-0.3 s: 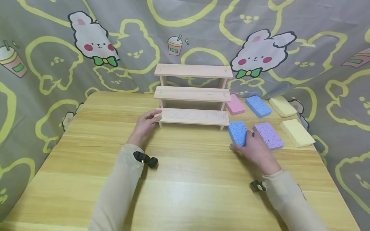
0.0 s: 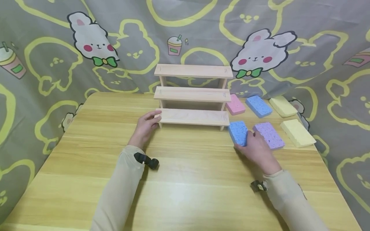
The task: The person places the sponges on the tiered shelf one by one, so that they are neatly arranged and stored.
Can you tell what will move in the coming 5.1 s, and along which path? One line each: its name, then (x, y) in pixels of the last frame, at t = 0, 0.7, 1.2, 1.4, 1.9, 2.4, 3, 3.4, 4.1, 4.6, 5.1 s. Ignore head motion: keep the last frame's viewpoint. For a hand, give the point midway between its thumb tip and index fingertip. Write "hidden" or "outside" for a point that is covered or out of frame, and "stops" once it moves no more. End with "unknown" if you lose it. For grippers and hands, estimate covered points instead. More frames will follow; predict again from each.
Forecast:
blue sponge: (238, 133) (248, 114) (238, 104) (233, 100) (217, 91) (205, 81) (191, 69) (185, 66) stops
right hand: (244, 139) (256, 120) (247, 109) (242, 105) (228, 94) (215, 82) (201, 68) (194, 64) (196, 66) (203, 72) (219, 84)

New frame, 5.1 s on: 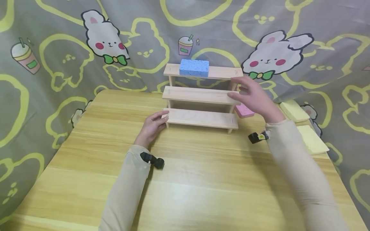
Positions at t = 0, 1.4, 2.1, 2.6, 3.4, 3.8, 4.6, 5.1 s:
purple sponge: (281, 146) (281, 146) (282, 139) (284, 139) (271, 128) (268, 126) (256, 112) (246, 99)
right hand: (230, 86) (287, 143) (286, 148) (289, 146) (280, 134) (279, 130) (268, 115) (258, 102)

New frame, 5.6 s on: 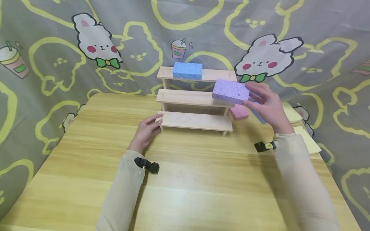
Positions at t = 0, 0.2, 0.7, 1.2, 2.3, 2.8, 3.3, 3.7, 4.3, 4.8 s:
purple sponge: (231, 92) (229, 87) (227, 80) (222, 73) stops
right hand: (246, 93) (245, 87) (242, 79) (235, 71) (247, 77) (249, 96) (249, 108) (246, 111) (242, 112) (241, 115)

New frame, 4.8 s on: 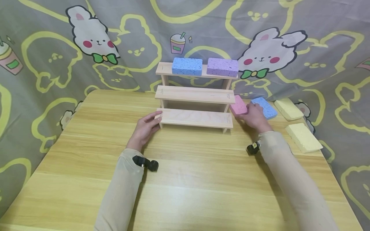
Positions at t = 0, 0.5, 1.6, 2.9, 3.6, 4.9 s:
pink sponge: (239, 105) (239, 105) (247, 105) (255, 109) (247, 106) (210, 98)
right hand: (242, 112) (242, 112) (256, 109) (270, 113) (263, 109) (223, 99)

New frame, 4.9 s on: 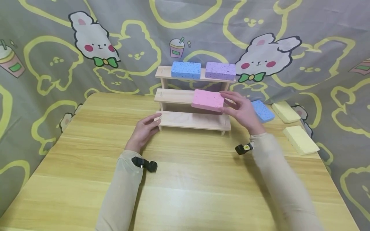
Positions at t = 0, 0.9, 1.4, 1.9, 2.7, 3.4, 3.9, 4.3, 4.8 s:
pink sponge: (208, 101) (191, 95) (184, 94) stops
right hand: (221, 101) (202, 95) (196, 92) (199, 92) (227, 99) (253, 107) (269, 113) (272, 113) (272, 113)

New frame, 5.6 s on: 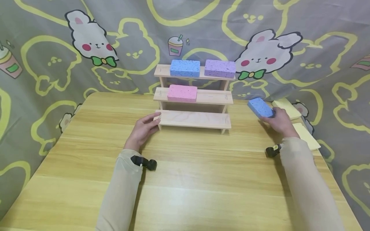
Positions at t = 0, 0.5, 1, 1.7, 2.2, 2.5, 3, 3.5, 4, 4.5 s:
blue sponge: (261, 108) (261, 108) (261, 109) (261, 109) (259, 110) (257, 109) (256, 107) (253, 106) (246, 106) (238, 104)
right hand: (269, 113) (269, 113) (271, 112) (272, 113) (271, 113) (270, 114) (269, 111) (267, 111) (261, 109) (253, 107)

